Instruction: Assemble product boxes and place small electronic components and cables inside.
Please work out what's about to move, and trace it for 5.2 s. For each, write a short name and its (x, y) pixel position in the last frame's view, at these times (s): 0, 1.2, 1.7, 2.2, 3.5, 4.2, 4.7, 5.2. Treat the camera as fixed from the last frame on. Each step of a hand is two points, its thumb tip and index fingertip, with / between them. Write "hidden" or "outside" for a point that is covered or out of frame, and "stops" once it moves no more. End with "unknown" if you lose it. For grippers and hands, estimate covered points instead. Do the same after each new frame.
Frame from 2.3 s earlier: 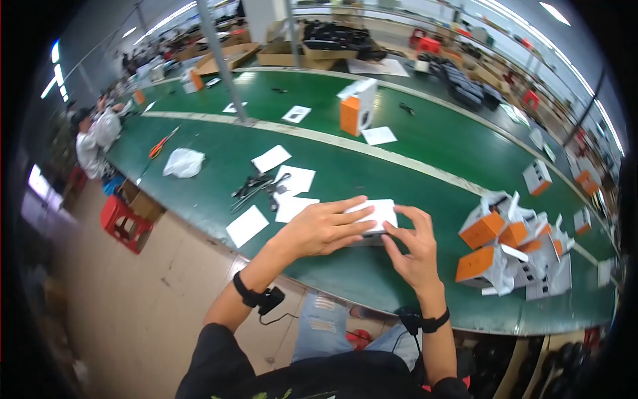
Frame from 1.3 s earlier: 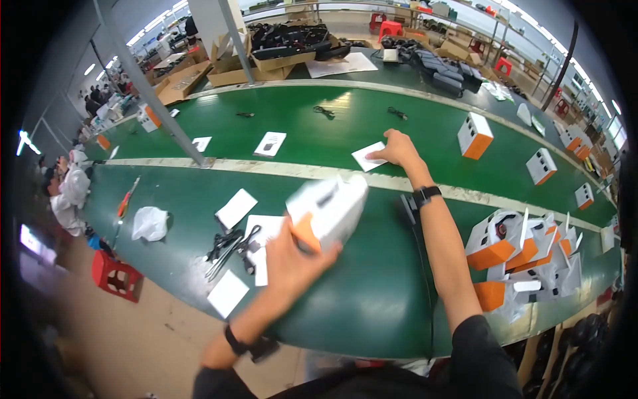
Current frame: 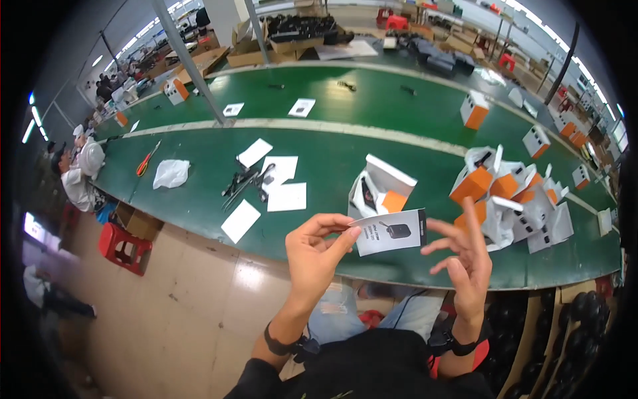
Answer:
white and orange product box: (381, 190) (381, 190) (385, 201) (391, 202) (382, 198) (384, 201) (383, 198) (392, 193)
white instruction booklet: (389, 231) (417, 202) (392, 182) (387, 192) hidden hidden hidden hidden
left hand: (359, 230)/(353, 219) (375, 224)/(382, 175) (383, 228)/(358, 152) (388, 233)/(368, 159) (361, 212)/(377, 203) (360, 222)/(376, 211) (365, 222)/(376, 210) (377, 207)/(395, 195)
right hand: (441, 251)/(466, 195) (431, 216)/(433, 205) (419, 192)/(418, 188) (408, 196)/(408, 193) (394, 195)/(398, 192) (395, 200)/(393, 192) (392, 200)/(393, 198) (463, 94)/(458, 96)

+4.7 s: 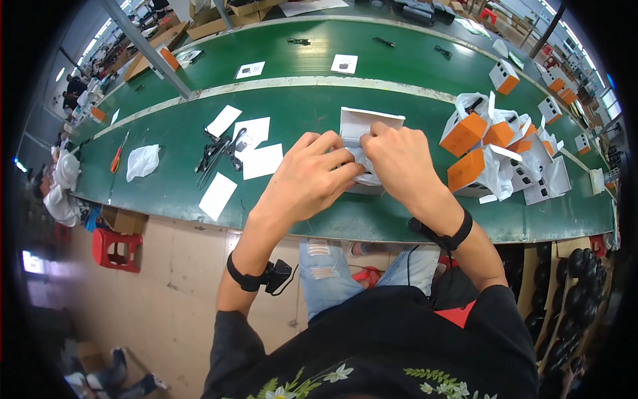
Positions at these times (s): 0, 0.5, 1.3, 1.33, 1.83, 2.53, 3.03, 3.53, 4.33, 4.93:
white and orange product box: (367, 155) (376, 149) (373, 168) (372, 164) (370, 139) (361, 156) (361, 155) (359, 152) (369, 157) (391, 105)
coiled black cable: (444, 52) hidden hidden hidden hidden (353, 142) (362, 141) (361, 144) hidden hidden
left hand: (349, 182)/(360, 168) (360, 164)/(379, 150) (360, 191)/(354, 178) (360, 188)/(354, 175) (366, 153)/(362, 146) (351, 157)/(352, 137) (347, 143)/(350, 138) (349, 145)/(353, 141) (348, 171)/(364, 151) (365, 120)/(367, 98)
right hand: (377, 155)/(377, 153) (446, 41)/(440, 43) (457, 60)/(464, 65) (456, 62)/(462, 66) (430, 57)/(439, 62) (370, 149)/(369, 146) (373, 162)/(388, 130) (376, 169)/(386, 152) (385, 167)/(395, 146) (396, 214)/(409, 180)

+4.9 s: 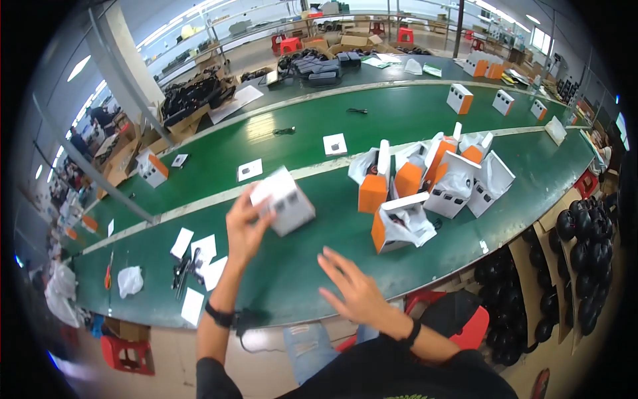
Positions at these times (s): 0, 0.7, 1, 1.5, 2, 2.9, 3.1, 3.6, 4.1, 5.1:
white and orange product box: (284, 201) (460, 111) stops
white and orange product box: (152, 168) (152, 168) (152, 168) (152, 168) (152, 168) (152, 168) (152, 168) (152, 168) (152, 168) (205, 139)
white instruction booklet: (335, 145) (335, 145) (335, 145) (361, 139) (286, 177) hidden hidden hidden (214, 264) hidden
white instruction booklet: (250, 170) (250, 170) (250, 170) (250, 170) (250, 170) (286, 157) (303, 134) (314, 122) (204, 251) (204, 251)
coiled black cable: (357, 111) (365, 113) (368, 114) (361, 129) (275, 169) hidden hidden hidden hidden hidden
coiled black cable: (285, 131) (285, 131) (285, 131) (285, 131) (285, 131) (285, 131) (285, 131) (307, 125) hidden hidden
left hand: (278, 215)/(273, 196) (391, 115)/(391, 99) (365, 113)/(364, 108) (363, 151)/(355, 137) (290, 185)/(284, 170) (287, 166)/(285, 149) (307, 146)/(302, 138) (319, 130)/(314, 118) (206, 231)/(189, 212) (201, 144)/(194, 147)
right hand: (325, 290)/(322, 260) (427, 274)/(434, 263) (420, 292)/(433, 280) (426, 283)/(425, 273) (424, 279)/(416, 271) (415, 297)/(411, 288) (416, 293)/(413, 285) (415, 284)/(411, 279) (414, 266)/(405, 263) (408, 269)/(399, 265)

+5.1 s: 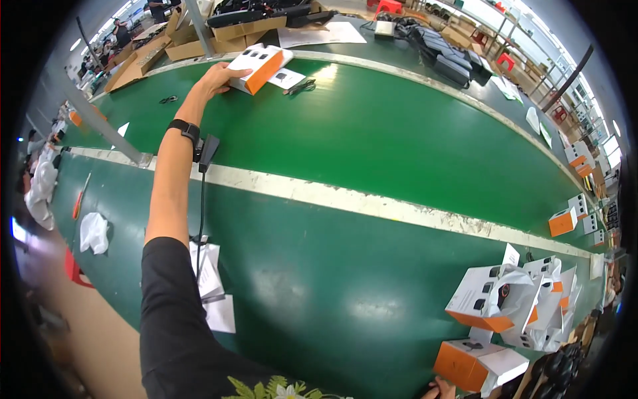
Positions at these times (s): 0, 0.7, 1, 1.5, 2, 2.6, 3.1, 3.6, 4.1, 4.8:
white and orange product box: (257, 69) (400, 264) (384, 337) (379, 350) (397, 388) (397, 388) (388, 382) (388, 354) (380, 369) (378, 366)
white instruction booklet: (286, 78) (286, 78) (286, 78) (294, 90) hidden outside outside outside outside hidden
left hand: (249, 73)/(238, 73) (321, 197)/(348, 194) (297, 82)/(288, 65) (302, 95)/(277, 83) (345, 341)/(291, 270) outside (383, 381)/(386, 361) (364, 353)/(377, 332) (359, 359)/(371, 352) (350, 355)/(371, 357)
right hand: (444, 386)/(438, 378) (365, 288)/(407, 249) (364, 350)/(388, 308) (372, 362)/(405, 306) outside/(461, 397) outside/(447, 391) (483, 373)/(492, 368) (454, 377)/(460, 389) (412, 336)/(409, 332) (398, 324)/(399, 320)

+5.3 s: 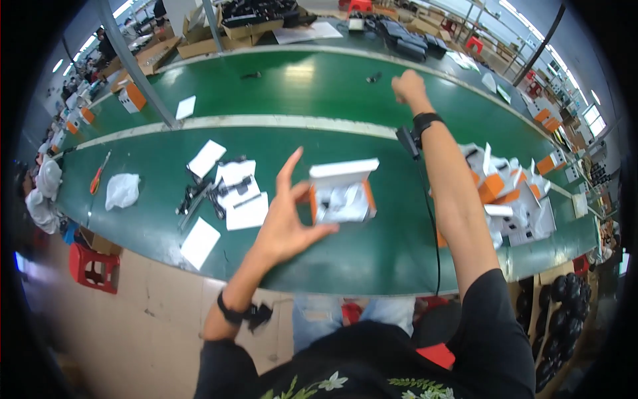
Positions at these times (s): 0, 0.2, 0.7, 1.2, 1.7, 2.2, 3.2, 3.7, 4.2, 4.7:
white and orange product box: (342, 194) (342, 194) (342, 194) (342, 194) (316, 210) (325, 204) (322, 221) (324, 220) (324, 213) (338, 211)
coiled black cable: (374, 78) (370, 78) (359, 80) (264, 283) (257, 261) (291, 254) hidden hidden hidden hidden
left hand: (344, 229)/(305, 149) (310, 257)/(256, 206) (312, 241)/(285, 208) (294, 224)/(262, 199) (287, 219)/(254, 193) (292, 218)/(304, 191) (304, 241)/(319, 214) (315, 233)/(326, 215) (311, 238)/(323, 221) (322, 236)/(336, 217)
right hand: (402, 76)/(404, 78) (360, 74)/(373, 73) (390, 85)/(395, 81) (333, 209)/(333, 208) (332, 211)/(330, 208) (338, 210)/(335, 201) (348, 231)/(349, 220) (348, 230)/(344, 216) (347, 232)/(341, 219) (360, 229)/(351, 215)

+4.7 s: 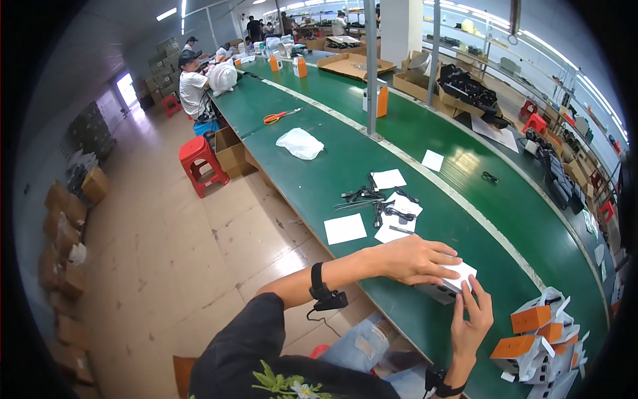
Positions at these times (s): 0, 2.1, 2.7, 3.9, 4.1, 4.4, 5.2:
white and orange product box: (451, 280) (568, 261) stops
white and orange product box: (376, 98) (429, 145) (451, 225) stops
white instruction booklet: (433, 160) (433, 160) (433, 160) (498, 194) (485, 162) (459, 263) (456, 211)
left hand: (440, 283)/(458, 277) (382, 276)/(394, 259) (378, 268)/(388, 251) (377, 262)/(388, 251) (404, 263)/(413, 245) (456, 265)/(459, 250) (436, 208)/(438, 184)
right hand: (463, 297)/(467, 283) (434, 165)/(445, 155) (464, 188)/(468, 169) (496, 205)/(500, 197) (505, 203)/(512, 201) (475, 281)/(479, 268) (481, 230)/(479, 225)

